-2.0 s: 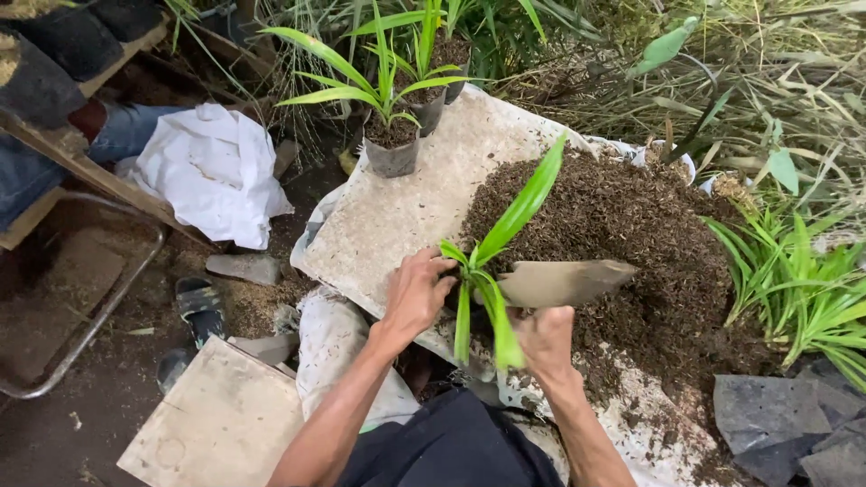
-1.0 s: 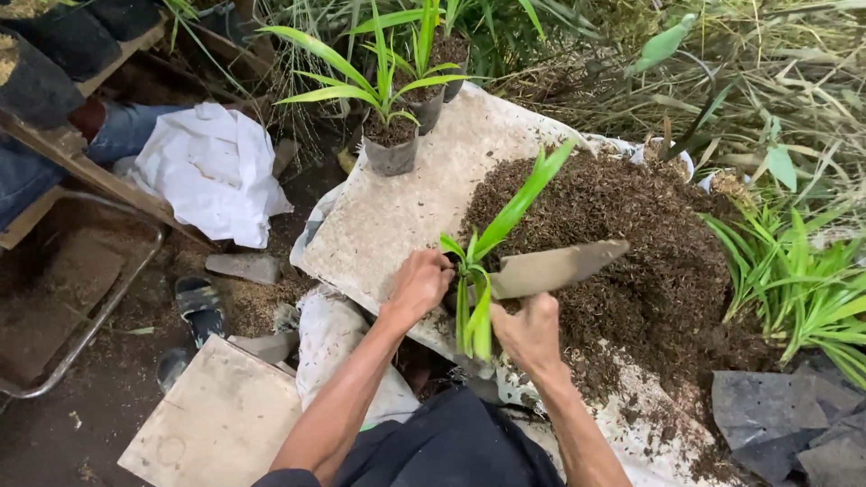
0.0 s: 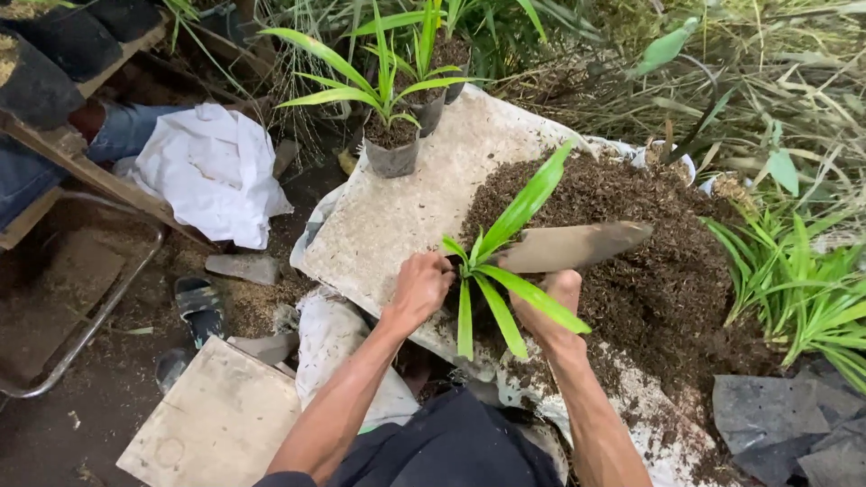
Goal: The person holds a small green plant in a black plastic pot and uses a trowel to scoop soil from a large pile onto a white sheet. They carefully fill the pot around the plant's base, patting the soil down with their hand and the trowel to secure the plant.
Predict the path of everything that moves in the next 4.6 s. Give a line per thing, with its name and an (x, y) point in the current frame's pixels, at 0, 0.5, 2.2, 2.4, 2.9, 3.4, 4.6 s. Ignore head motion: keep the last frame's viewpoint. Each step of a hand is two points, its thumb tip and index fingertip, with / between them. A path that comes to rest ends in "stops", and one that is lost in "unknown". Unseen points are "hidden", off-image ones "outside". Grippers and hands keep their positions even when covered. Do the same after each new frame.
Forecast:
metal garden trowel: (539, 252) (598, 277) (622, 307) (605, 305) (562, 284) (556, 276) (533, 289)
left hand: (455, 278)/(454, 273) (453, 282)/(457, 276) (462, 318)/(428, 280) (470, 333)/(427, 284) (457, 294)/(454, 293) (446, 288)/(444, 277) (448, 288)/(449, 289)
right hand: (499, 270)/(512, 270) (527, 283)/(541, 276) (551, 291)/(593, 271) (526, 305)/(565, 278) (510, 293)/(523, 273) (494, 286)/(528, 260) (479, 301)/(493, 301)

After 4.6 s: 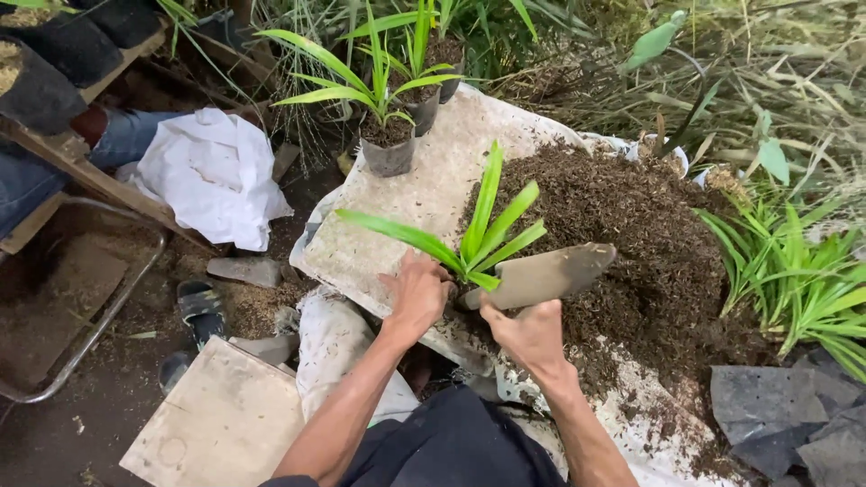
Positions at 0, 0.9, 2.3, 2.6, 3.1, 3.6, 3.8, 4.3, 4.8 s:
metal garden trowel: (528, 281) (624, 311) (624, 357) (625, 358) (625, 358) (625, 357) (626, 358) (633, 365) (671, 350)
left hand: (446, 284)/(447, 285) (454, 281)/(451, 278) (348, 338)/(349, 321) (347, 334)/(350, 322) (348, 328)/(350, 320) (327, 326)/(317, 315) (327, 322)/(301, 309) (336, 345)/(325, 331) (356, 343)/(329, 320)
right hand: (475, 294)/(489, 293) (601, 330)/(616, 331) (626, 383)/(642, 380) (627, 384)/(642, 380) (628, 384)/(641, 380) (627, 383)/(640, 380) (625, 390)/(653, 374) (648, 435)/(671, 427) (675, 352)/(693, 349)

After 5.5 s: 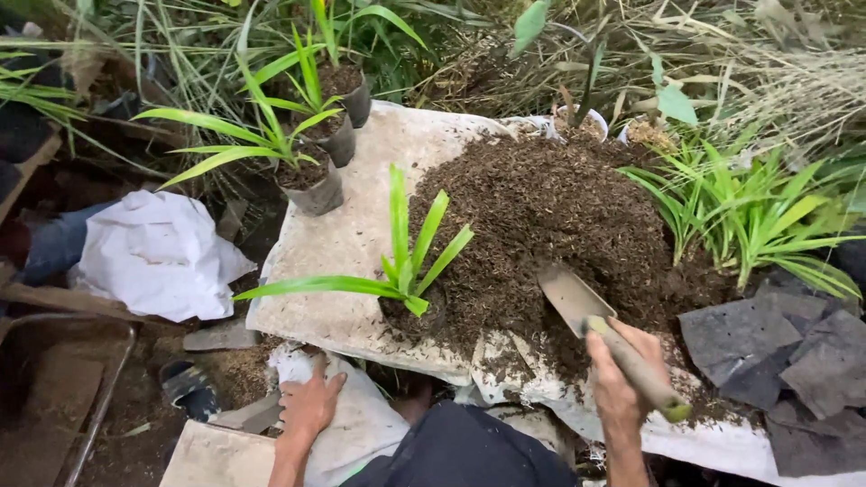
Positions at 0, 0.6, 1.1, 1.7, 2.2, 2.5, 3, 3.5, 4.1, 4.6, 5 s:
metal garden trowel: (599, 329) (607, 346) (608, 335) (549, 349) (465, 333) (483, 338) (483, 319) (485, 338) (717, 357) (666, 341) (682, 406)
left hand: (341, 366)/(320, 354) (333, 371)/(326, 360) (347, 407)/(348, 395) (394, 340)/(393, 316) (415, 327)/(388, 299) (395, 314)/(392, 307) (412, 325)/(404, 296) (406, 311)/(406, 309) (416, 319)/(408, 310) (425, 317)/(397, 307) (428, 313)/(398, 323)
right hand: (596, 332)/(615, 322) (608, 352)/(624, 342) (611, 348)/(620, 341) (566, 358)/(565, 342) (459, 344)/(454, 326) (480, 345)/(478, 337) (478, 330)/(480, 321) (486, 347)/(483, 342) (721, 359)/(721, 363) (671, 343)/(673, 341) (691, 413)/(700, 410)

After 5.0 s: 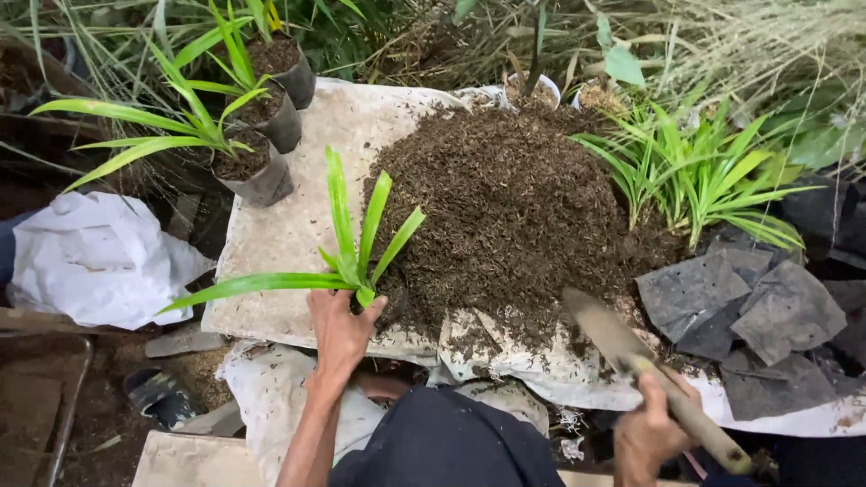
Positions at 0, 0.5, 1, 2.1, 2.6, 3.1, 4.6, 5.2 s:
metal garden trowel: (639, 365) (593, 313) (547, 315) (450, 286) (458, 298) (461, 298) (526, 265) (454, 240)
left hand: (388, 298)/(358, 310) (376, 303)/(358, 283) (366, 309)/(359, 284) (362, 313)/(361, 271) (363, 308)/(352, 286) (351, 293)/(363, 291) (362, 298)/(368, 289) (356, 295)/(355, 283)
right hand: (646, 372)/(655, 368) (598, 319)/(597, 313) (564, 319)/(567, 316) (450, 302)/(448, 285) (452, 306)/(455, 289) (456, 305)/(457, 288) (443, 291)/(462, 280) (395, 276)/(399, 275)

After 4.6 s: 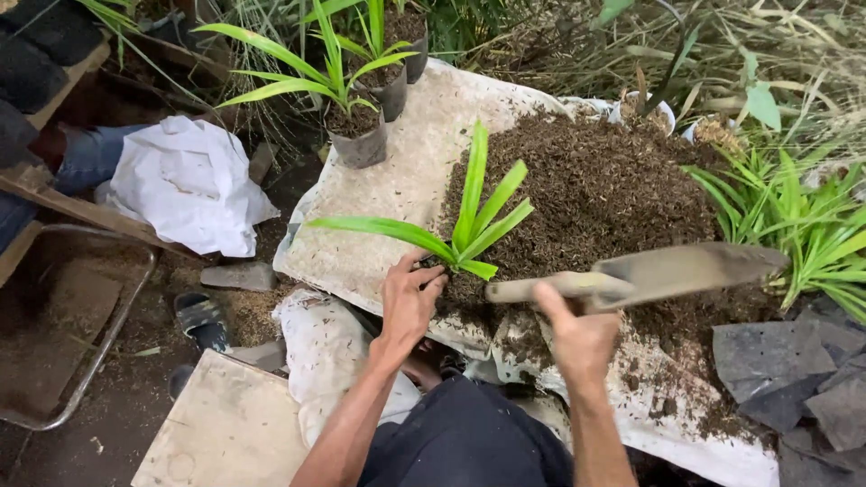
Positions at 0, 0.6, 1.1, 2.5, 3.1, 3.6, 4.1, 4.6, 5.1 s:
metal garden trowel: (622, 281) (555, 240) (544, 246) (531, 272) (548, 251) (528, 272) (525, 248) (580, 311) (561, 275)
left hand: (439, 275)/(446, 269) (435, 271)/(433, 260) (441, 268)/(441, 260) (435, 265)/(427, 286) (440, 265)/(437, 277) (439, 261)/(436, 273) (440, 263)/(440, 272) (420, 307)/(400, 235) (457, 308)/(429, 263)
right hand: (529, 288)/(547, 281) (486, 261)/(491, 261) (484, 269)/(497, 265) (459, 286)/(478, 287) (478, 268)/(491, 260) (457, 288)/(481, 283) (472, 263)/(493, 273) (511, 306)/(524, 306) (496, 267)/(511, 261)

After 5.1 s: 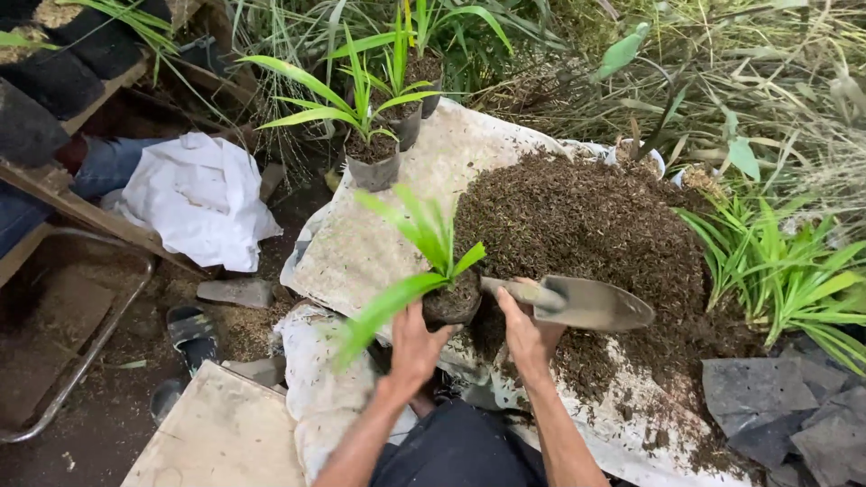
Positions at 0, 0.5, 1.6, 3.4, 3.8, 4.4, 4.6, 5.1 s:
metal garden trowel: (562, 300) (591, 293) (526, 256) (673, 366) (672, 423) (621, 365) (642, 377) (608, 364)
left hand: (462, 327)/(436, 282) (467, 334)/(410, 280) (441, 289)/(437, 295) unknown
right hand: (500, 290)/(514, 285) (504, 286)/(519, 280) (471, 280)/(479, 286) (670, 387)/(690, 375) (717, 454)/(677, 423) (630, 385)/(623, 362) (649, 403)/(638, 371) (644, 393)/(631, 371)

